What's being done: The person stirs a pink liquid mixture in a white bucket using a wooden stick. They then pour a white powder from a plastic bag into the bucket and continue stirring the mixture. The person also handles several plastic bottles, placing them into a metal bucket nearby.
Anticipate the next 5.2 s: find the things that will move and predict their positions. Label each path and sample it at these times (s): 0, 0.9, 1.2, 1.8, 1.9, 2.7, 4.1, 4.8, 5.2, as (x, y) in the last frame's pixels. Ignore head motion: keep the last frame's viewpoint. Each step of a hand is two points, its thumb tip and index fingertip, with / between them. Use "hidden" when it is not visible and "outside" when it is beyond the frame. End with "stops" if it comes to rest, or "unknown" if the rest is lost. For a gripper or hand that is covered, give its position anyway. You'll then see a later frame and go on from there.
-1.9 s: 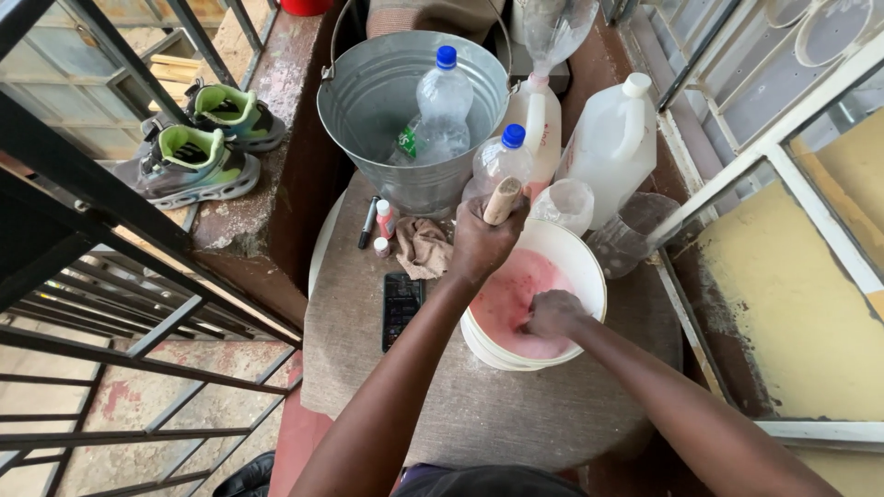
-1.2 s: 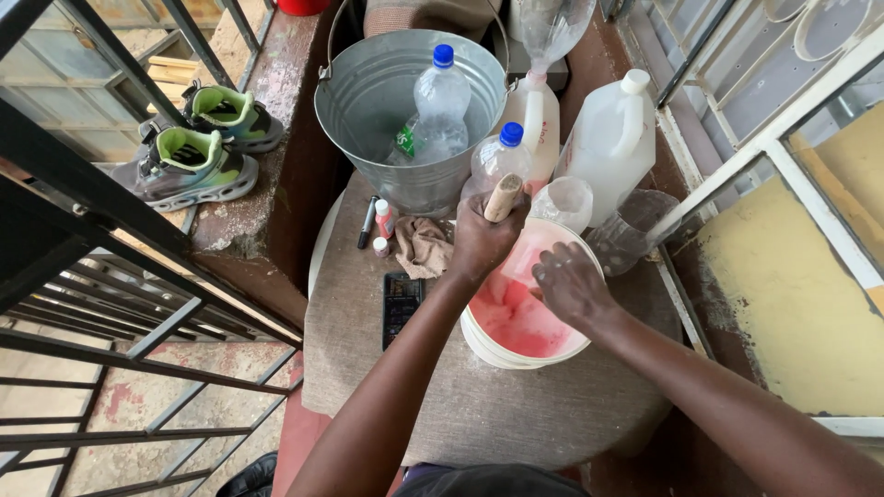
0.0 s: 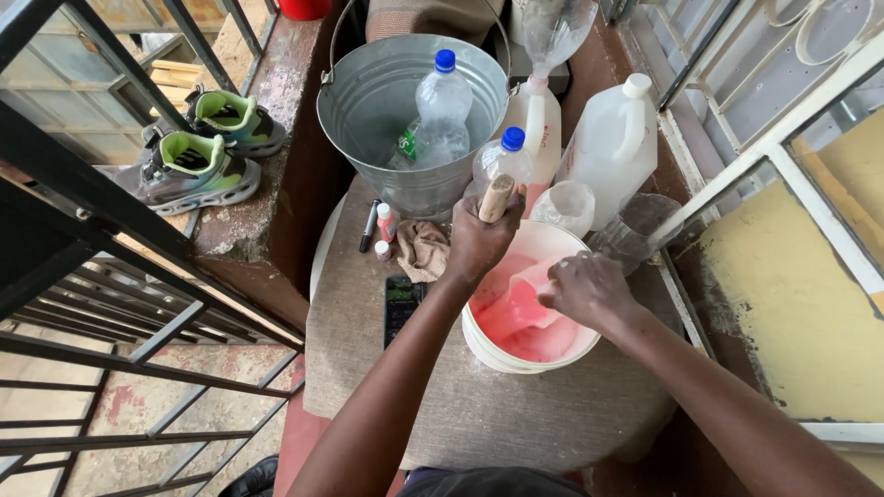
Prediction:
wooden stirring stick: (493, 207) (495, 209) (508, 210) (514, 207) (514, 207) (502, 200) (492, 203) (576, 228) (558, 229)
clear plastic measuring jug: (533, 293) (524, 312) (519, 317) (560, 261) (569, 246) (562, 275) (649, 210) (649, 223) (649, 223)
left hand: (525, 191)/(522, 222) (528, 194)/(523, 227) (537, 200)/(531, 228) (550, 196)/(542, 220) (546, 199)/(538, 222) (544, 191)/(536, 216) (528, 180)/(523, 214) (607, 237)/(595, 210) (510, 251)/(487, 220)
right hand: (545, 296)/(559, 293) (527, 317)/(539, 318) (520, 333)/(533, 324) (570, 303)/(583, 286) (576, 296)/(591, 283) (596, 318)/(600, 307) (684, 214)/(672, 230) (548, 291)/(554, 240) (546, 255)/(567, 232)

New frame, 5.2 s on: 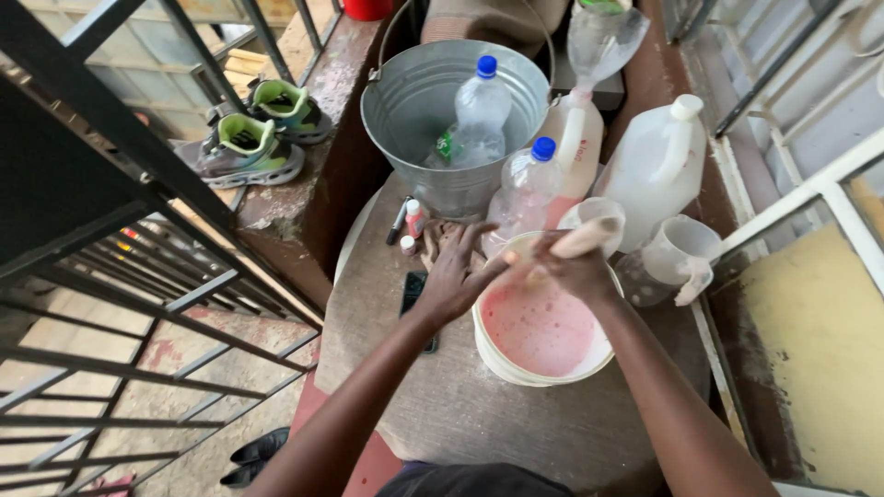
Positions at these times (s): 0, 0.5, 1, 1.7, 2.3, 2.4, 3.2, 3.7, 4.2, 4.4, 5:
wooden stirring stick: (569, 247) (613, 302) (566, 273) (586, 297) (601, 303) (583, 289) (605, 278) (616, 272) (601, 256) (601, 295) (550, 275)
left hand: (515, 262)/(499, 229) (484, 265)/(488, 268) (486, 263)/(492, 266) (487, 258)/(489, 267) stops
right hand: (553, 271)/(578, 251) (609, 296)/(600, 291) (566, 317)/(567, 346) (579, 306)/(569, 322) (627, 318)/(588, 306) (600, 295)/(573, 293) (598, 281)/(592, 303) (587, 278)/(586, 292) (607, 258)/(600, 262) (616, 294)/(642, 293) (551, 277)/(560, 304)

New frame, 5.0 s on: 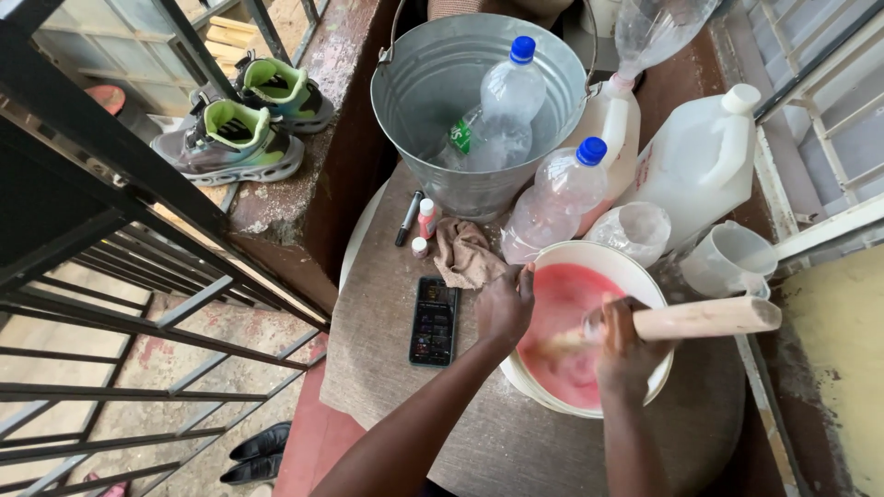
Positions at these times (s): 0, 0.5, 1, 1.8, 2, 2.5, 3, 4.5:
wooden stirring stick: (649, 324) (703, 331) (683, 325) (728, 319) (808, 357) (589, 457) stops
cut-off plastic bottle with white powder: (628, 233) (628, 233) (628, 233) (628, 233) (628, 233) (628, 233) (628, 233) (581, 241)
left hand: (528, 265)/(529, 278) (528, 266)/(528, 279) (527, 265)/(526, 279) (528, 267)/(527, 280) (528, 267)/(526, 280) (531, 271)/(527, 287) (532, 268)/(529, 284) (494, 169)/(579, 189)
right hand: (602, 296)/(613, 328) (632, 309)/(628, 339) (620, 297)/(622, 319) (652, 289)/(638, 302) (692, 320)/(680, 351) (748, 406)/(733, 369) (761, 247)/(772, 229) (637, 356)/(646, 331)

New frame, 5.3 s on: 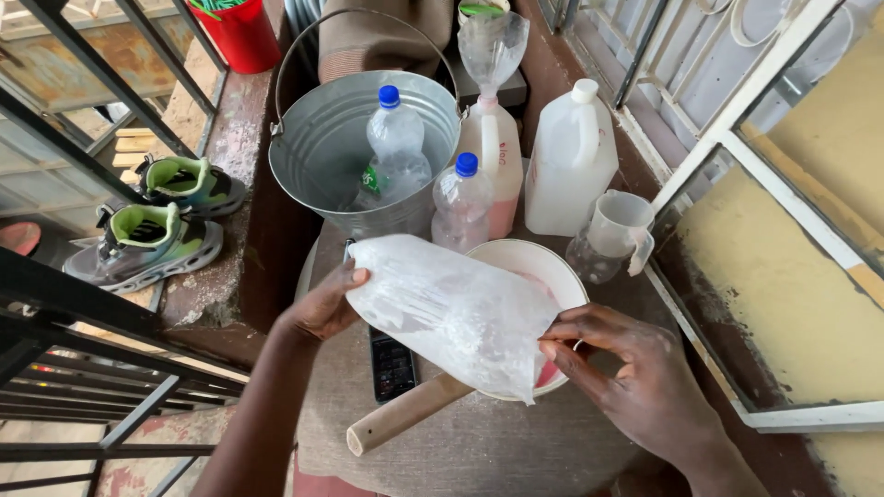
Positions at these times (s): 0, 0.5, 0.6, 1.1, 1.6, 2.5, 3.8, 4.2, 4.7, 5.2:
cut-off plastic bottle with white powder: (453, 312) (454, 303) (449, 304) (446, 295) (457, 291) (499, 259) (504, 255) (500, 254) (500, 252) (485, 263)
pink measuring scoop: hidden hidden hidden hidden (543, 350) (544, 271) (540, 284) stops
left hand: (367, 276)/(401, 258) (377, 268)/(388, 249) (375, 267)/(390, 248) (380, 256)/(392, 240) (392, 259)/(401, 244) (498, 295)/(497, 199) (530, 295)/(498, 203) (525, 292)/(490, 200) (524, 293)/(492, 201) (510, 271)/(471, 190)
right hand: (554, 354)/(544, 342) (525, 366)/(519, 346) (529, 372)/(518, 367) (518, 367)/(511, 343) (550, 339)/(544, 345) (565, 311)/(561, 304) (556, 315)/(558, 312) (562, 314)/(562, 316) (559, 310)/(554, 304) (573, 318)/(567, 310)

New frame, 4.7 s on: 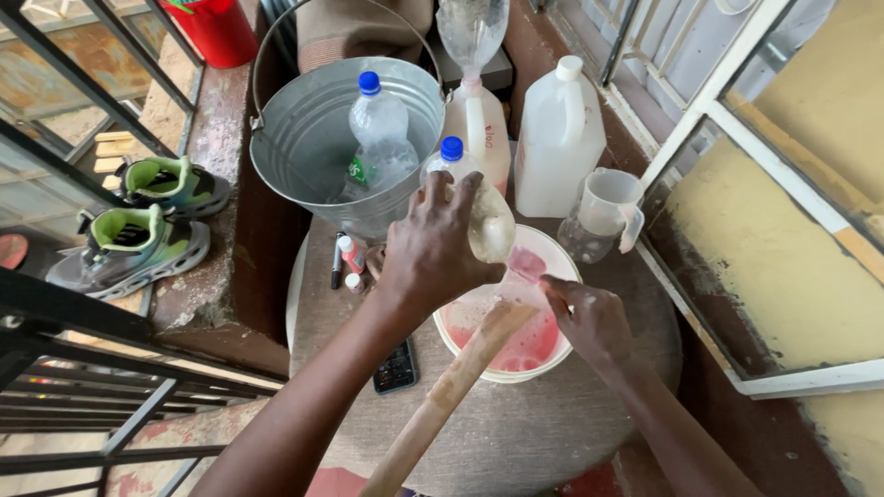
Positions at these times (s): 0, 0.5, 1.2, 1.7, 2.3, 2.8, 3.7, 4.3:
cut-off plastic bottle with white powder: (486, 235) (471, 248) (475, 258) (442, 243) (470, 273) (420, 243) (263, 50) (271, 74)
pink measuring scoop: (528, 265) (533, 261) (553, 254) (570, 242) (567, 255) hidden hidden hidden
left hand: (511, 275)/(475, 182) (496, 253)/(454, 173) (503, 252)/(460, 169) (434, 231)/(384, 177) (393, 249)/(409, 260) (335, 245)/(382, 243) (273, 68)/(266, 59) (291, 99)/(289, 99)
right hand: (550, 290)/(544, 284) (564, 297)/(557, 289) (566, 296)/(564, 289) (628, 265)/(619, 258) (580, 257)/(579, 248) (475, 288)/(477, 243) outside (390, 122)/(406, 122)

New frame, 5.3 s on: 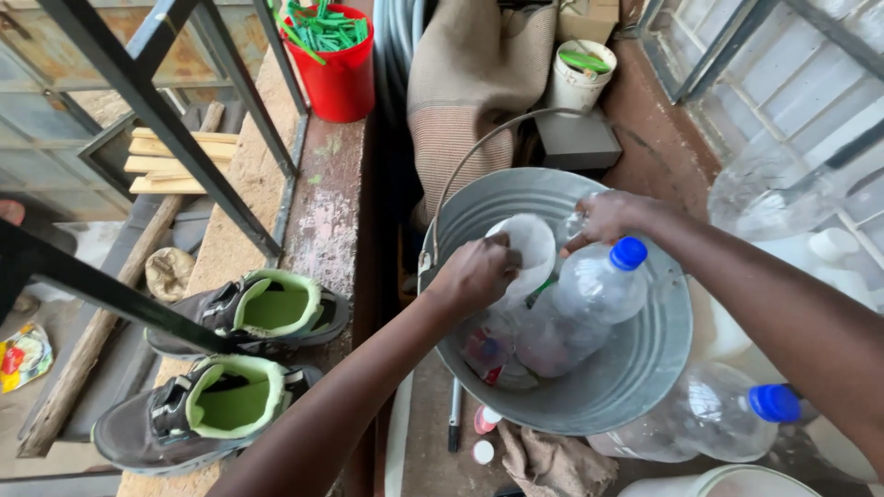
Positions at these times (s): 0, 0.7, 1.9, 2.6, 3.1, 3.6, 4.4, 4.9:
cut-off plastic bottle with white powder: (522, 257) (545, 261) (564, 259) stops
pink-tinted clear bottle with blue cap: (695, 417) (695, 417) (810, 244) (646, 233) (707, 270) (797, 325) (602, 337) (541, 337)
clear bottle with blue cap: (584, 304) (584, 304) (598, 336) (641, 368) (658, 341) (646, 273) (765, 274) (765, 274)
crushed clear bottle with green label: (550, 276) (609, 242) stops
small clear plastic container with blue piece: (486, 342) (486, 342) (486, 342) (486, 342) (486, 342) (486, 342) (473, 335) (533, 191)
left hand: (515, 269)/(516, 270) (570, 308)/(558, 228) (583, 328)/(595, 273) (600, 375)/(611, 318) (686, 337)/(659, 283) (640, 255)/(633, 225) (491, 324)/(491, 331) (527, 215)/(524, 215)
right hand: (570, 258)/(578, 228) (781, 357)/(798, 342) outside (669, 146)/(697, 147) unknown

